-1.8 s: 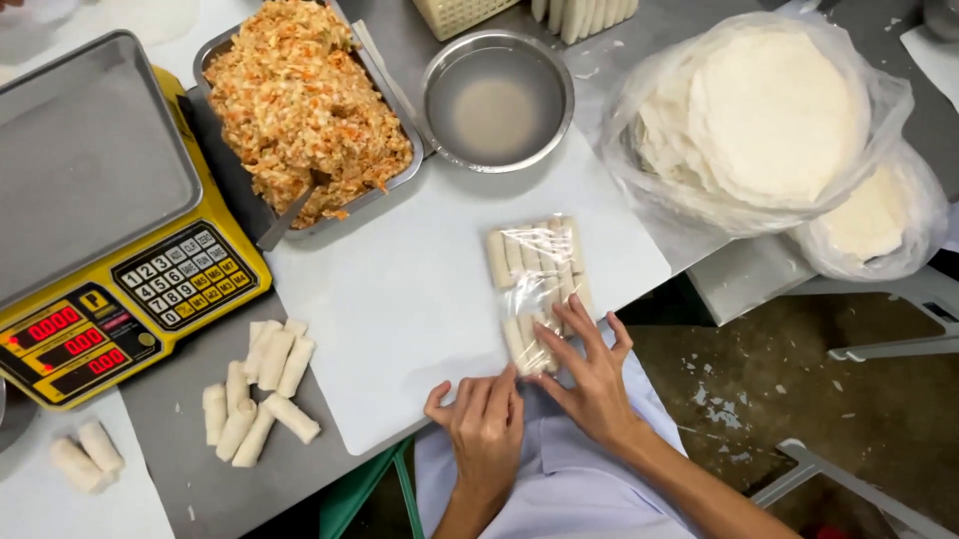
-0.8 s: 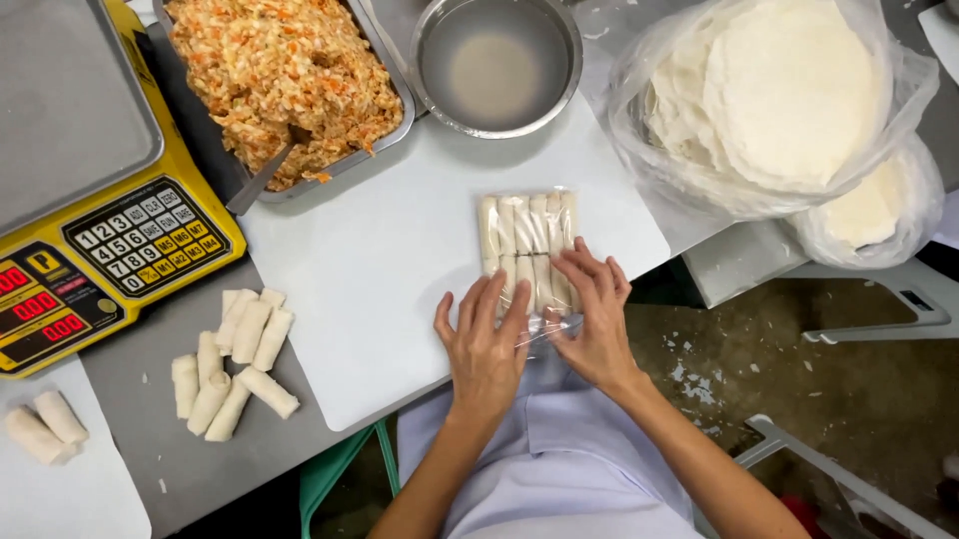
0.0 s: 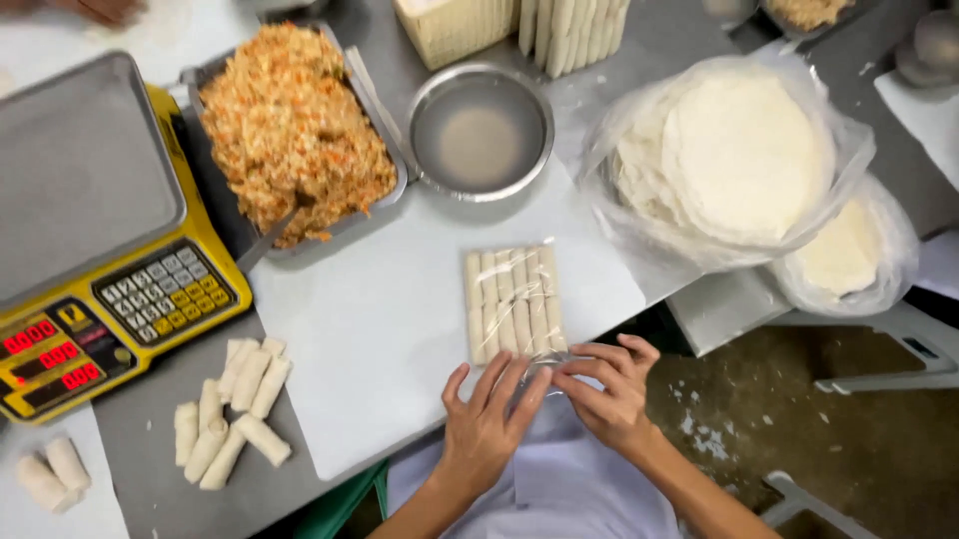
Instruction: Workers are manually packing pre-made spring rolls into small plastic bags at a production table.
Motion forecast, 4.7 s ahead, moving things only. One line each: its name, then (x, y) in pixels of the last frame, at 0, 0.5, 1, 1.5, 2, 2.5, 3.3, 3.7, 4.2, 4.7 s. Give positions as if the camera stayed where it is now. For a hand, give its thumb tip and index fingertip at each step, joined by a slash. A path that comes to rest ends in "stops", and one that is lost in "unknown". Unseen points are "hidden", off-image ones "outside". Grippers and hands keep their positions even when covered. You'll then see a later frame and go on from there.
clear bag packed with spring rolls: (512, 304) (631, 121) (607, 13) (616, 1) (626, 8) (599, 5) (603, 15) stops
left hand: (529, 388)/(545, 369) (643, 28)/(660, 57) outside outside outside (616, 82)/(665, 47) (579, 94)/(581, 106) (567, 147)/(576, 129) (568, 198)/(576, 187) (593, 196)/(580, 144)
right hand: (564, 371)/(557, 377) (591, 308)/(591, 291) (557, 293)/(565, 282) (556, 293)/(562, 283) (556, 292)/(562, 283) (562, 292)/(569, 281) (564, 288)/(564, 277) (567, 284)/(564, 274) (580, 293)/(574, 277) (586, 291)/(575, 273)

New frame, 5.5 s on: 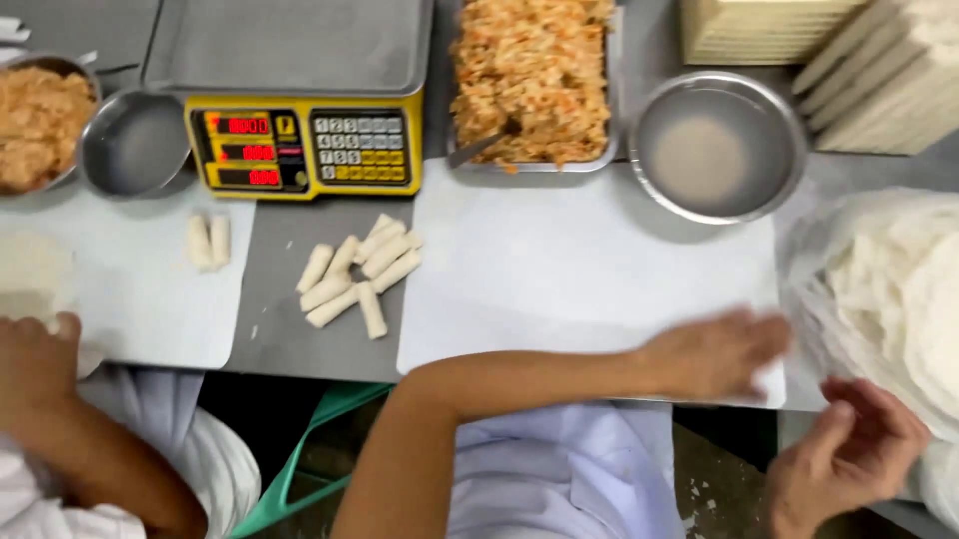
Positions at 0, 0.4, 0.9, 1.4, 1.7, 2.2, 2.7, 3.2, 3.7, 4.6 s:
small clear plastic bag: hidden hidden hidden outside outside (579, 342) (622, 331) (587, 330) (604, 285) (525, 332)
left hand: (751, 399)/(782, 344) (569, 457)/(561, 455) (496, 370)/(551, 347) (501, 341)/(488, 306) (495, 344)/(492, 316) (557, 384)/(549, 224) (621, 376)/(593, 311) (597, 394)/(605, 401) (610, 315)/(630, 274) (569, 325)/(544, 252)
right hand: (850, 402)/(861, 387) (620, 396)/(657, 345) (712, 225)/(728, 183) outside outside (618, 339)/(613, 344) (639, 367)/(654, 369) (651, 358)/(653, 352) (623, 355)/(626, 352) (591, 325)/(586, 310)

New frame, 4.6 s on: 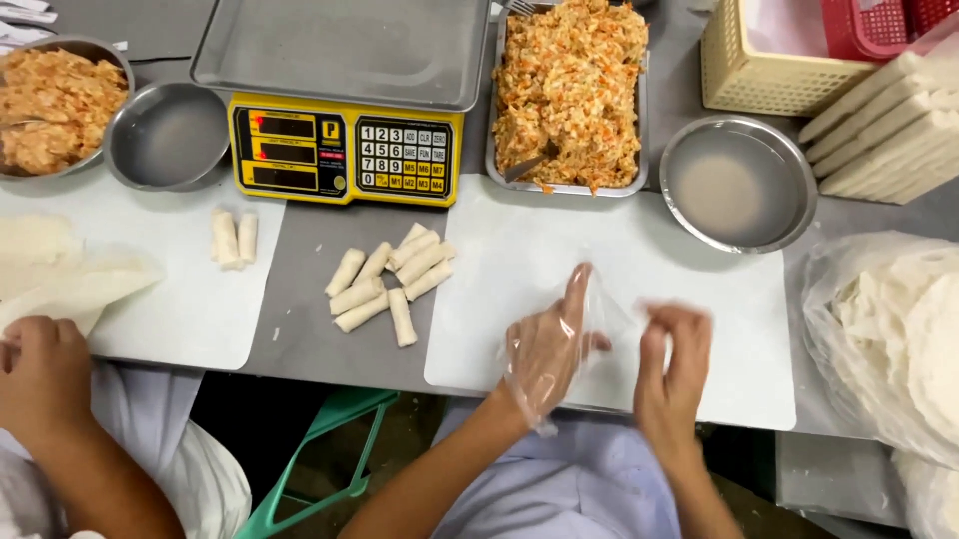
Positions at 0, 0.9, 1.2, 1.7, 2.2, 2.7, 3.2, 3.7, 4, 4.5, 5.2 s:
small clear plastic bag: (557, 344) (573, 344) (592, 324) stops
spring roll: (402, 316) (402, 316) (404, 329) (391, 323) (585, 327) (613, 344) (647, 346) (634, 363) (641, 370) (632, 384) (672, 359)
spring roll: hidden hidden (414, 269) (460, 230) (620, 359) (631, 372) (658, 366) (650, 375) (658, 383) (650, 401) (679, 376)
spring roll: (345, 271) (345, 271) (345, 271) (345, 271) (345, 271) (345, 271) (345, 271) (349, 265) (335, 260) (606, 354) (660, 346)
left hand: (601, 340)/(583, 267) (403, 339)/(394, 307) (399, 347)/(396, 320) (392, 335)/(393, 313) (591, 346)/(583, 308) (616, 356)/(618, 323) (635, 380)/(640, 336) (346, 273)/(343, 258) (331, 268)/(335, 264) (597, 360)/(611, 324) (656, 412)/(655, 332)
right hand: (638, 337)/(627, 324) (588, 267)/(581, 252) (430, 279)/(399, 262) (455, 248)/(455, 226) (640, 351)/(621, 321) (649, 366)/(635, 339) (695, 359)/(646, 319) (684, 331)/(653, 335) (693, 335)/(652, 334) (642, 375)/(626, 332) (669, 364)/(651, 327)

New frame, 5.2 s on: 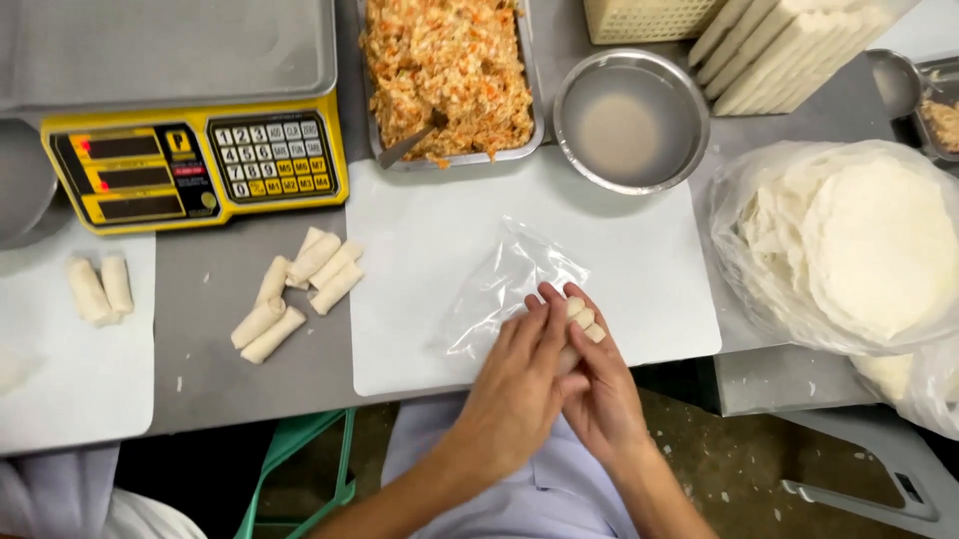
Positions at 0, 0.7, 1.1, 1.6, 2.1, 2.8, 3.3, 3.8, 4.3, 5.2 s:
small clear plastic bag: (502, 287) (502, 287) (502, 287) (502, 287) (502, 287) (523, 297) (557, 310) (623, 319) (589, 277) (606, 339)
spring roll: (581, 319) (676, 217) (636, 135) (678, 124) (684, 100) (433, 384) (490, 355) (545, 326) (598, 298) (710, 299)
spring roll: (593, 332) (698, 222) (643, 139) (693, 127) (698, 102) (444, 388) (499, 360) (554, 333) (607, 306) (745, 310)
spring roll: (571, 307) (626, 214) (608, 134) (635, 125) (643, 100) (413, 380) (473, 349) (531, 319) (589, 289) (670, 284)
left hand: (578, 373)/(562, 295) (622, 242)/(637, 192) (618, 142)/(615, 124) (627, 140)/(636, 112) (610, 110)/(645, 121) (417, 417)/(394, 341) (481, 382)/(477, 360) (567, 350)/(575, 312) (575, 318)/(586, 270) (654, 325)/(674, 247)
right hand: (582, 323)/(564, 287) (657, 294)/(672, 270) (622, 292)/(637, 277) (621, 291)/(636, 279) (622, 292)/(642, 279) (492, 369)/(504, 361) (492, 376)/(495, 377) (540, 355)/(543, 355) (566, 367)/(567, 347) (563, 428)/(493, 379)

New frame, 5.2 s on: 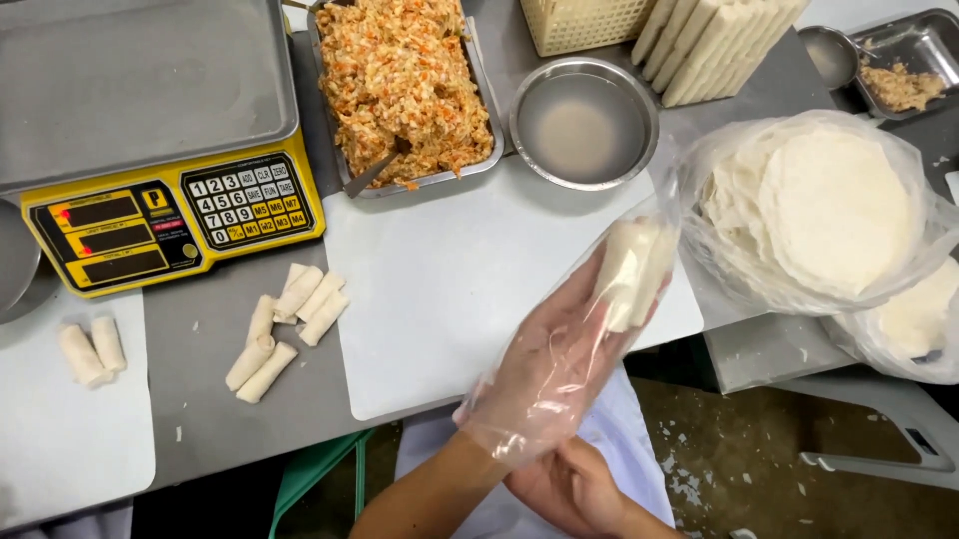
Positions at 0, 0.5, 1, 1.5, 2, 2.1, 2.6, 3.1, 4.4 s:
small clear plastic bag: (577, 329) (501, 347) (502, 351) (499, 352) (475, 350) (520, 367) stops
spring roll: (632, 274) (535, 311) (529, 317) (529, 329) stops
spring roll: (652, 279) (545, 319) (542, 322) (537, 334) stops
spring roll: (616, 268) (526, 302) (518, 307) (517, 313) stops
spring roll: (250, 362) (250, 362) (250, 362) (250, 362) (250, 362) (250, 362) (250, 353) (209, 348) (508, 311)
spring roll: (322, 317) (322, 317) (322, 317) (322, 317) (322, 317) (322, 317) (310, 325) (405, 298) (520, 320)
left hand: (612, 309)/(627, 234) (545, 342)/(532, 288) (537, 347)/(515, 295) (510, 362)/(513, 293) (368, 438)/(397, 419) (282, 393)/(277, 370) (252, 352)/(243, 338) (214, 353)/(193, 341) (509, 354)/(492, 304)
right hand: (552, 423)/(480, 385) (482, 467)/(498, 448) (503, 448)/(528, 462) (517, 273)/(514, 270) (501, 261)/(493, 249) (467, 264)/(456, 250) (317, 321)/(304, 319) (409, 281)/(390, 275) (534, 295)/(493, 296)

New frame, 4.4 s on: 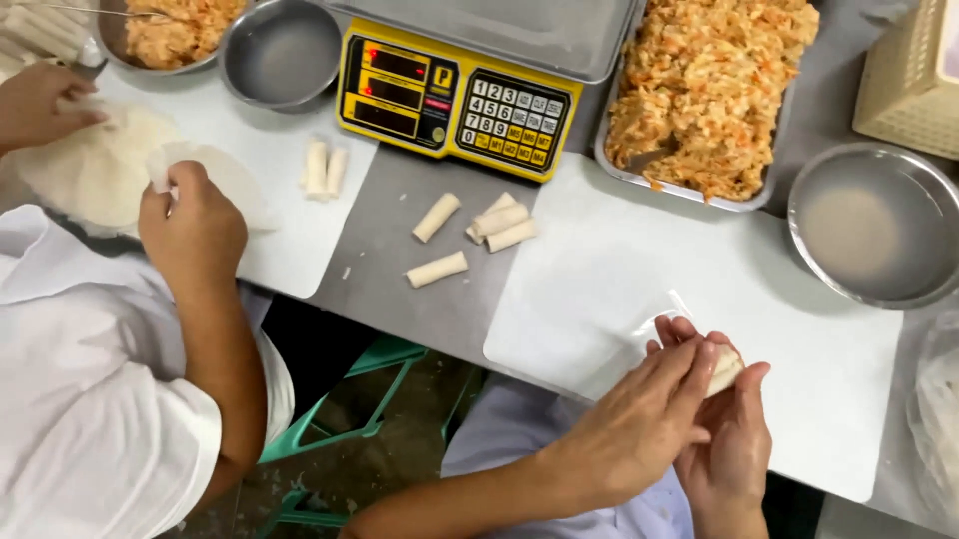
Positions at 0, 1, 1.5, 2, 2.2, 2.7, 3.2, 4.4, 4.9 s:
spring roll: (722, 362) (702, 389) (719, 400) (754, 384) (750, 389) (895, 276) (849, 234) (913, 190) (541, 385)
spring roll: (725, 377) (721, 403) (733, 416) (753, 403) (746, 405) (884, 282) (839, 238) (902, 194) (550, 398)
spring roll: (436, 217) (661, 346) (703, 372) (753, 365) (759, 374) (895, 267) (853, 227) (913, 183) (535, 371)
left hand: (697, 401)/(720, 348) (651, 357)/(661, 321) (696, 387)/(720, 364) (731, 417)/(758, 349) (733, 413)/(782, 362) (887, 288)/(908, 244) (868, 239)/(869, 218) (853, 181)/(931, 217) (544, 411)/(512, 342)
right hand: (760, 365)/(708, 338) (720, 375)/(698, 341) (737, 387)/(716, 337) (836, 415)/(772, 352) (809, 412)/(787, 355) (813, 401)/(831, 383) (787, 391)/(815, 379) (788, 390)/(823, 384) (580, 471)/(607, 465)

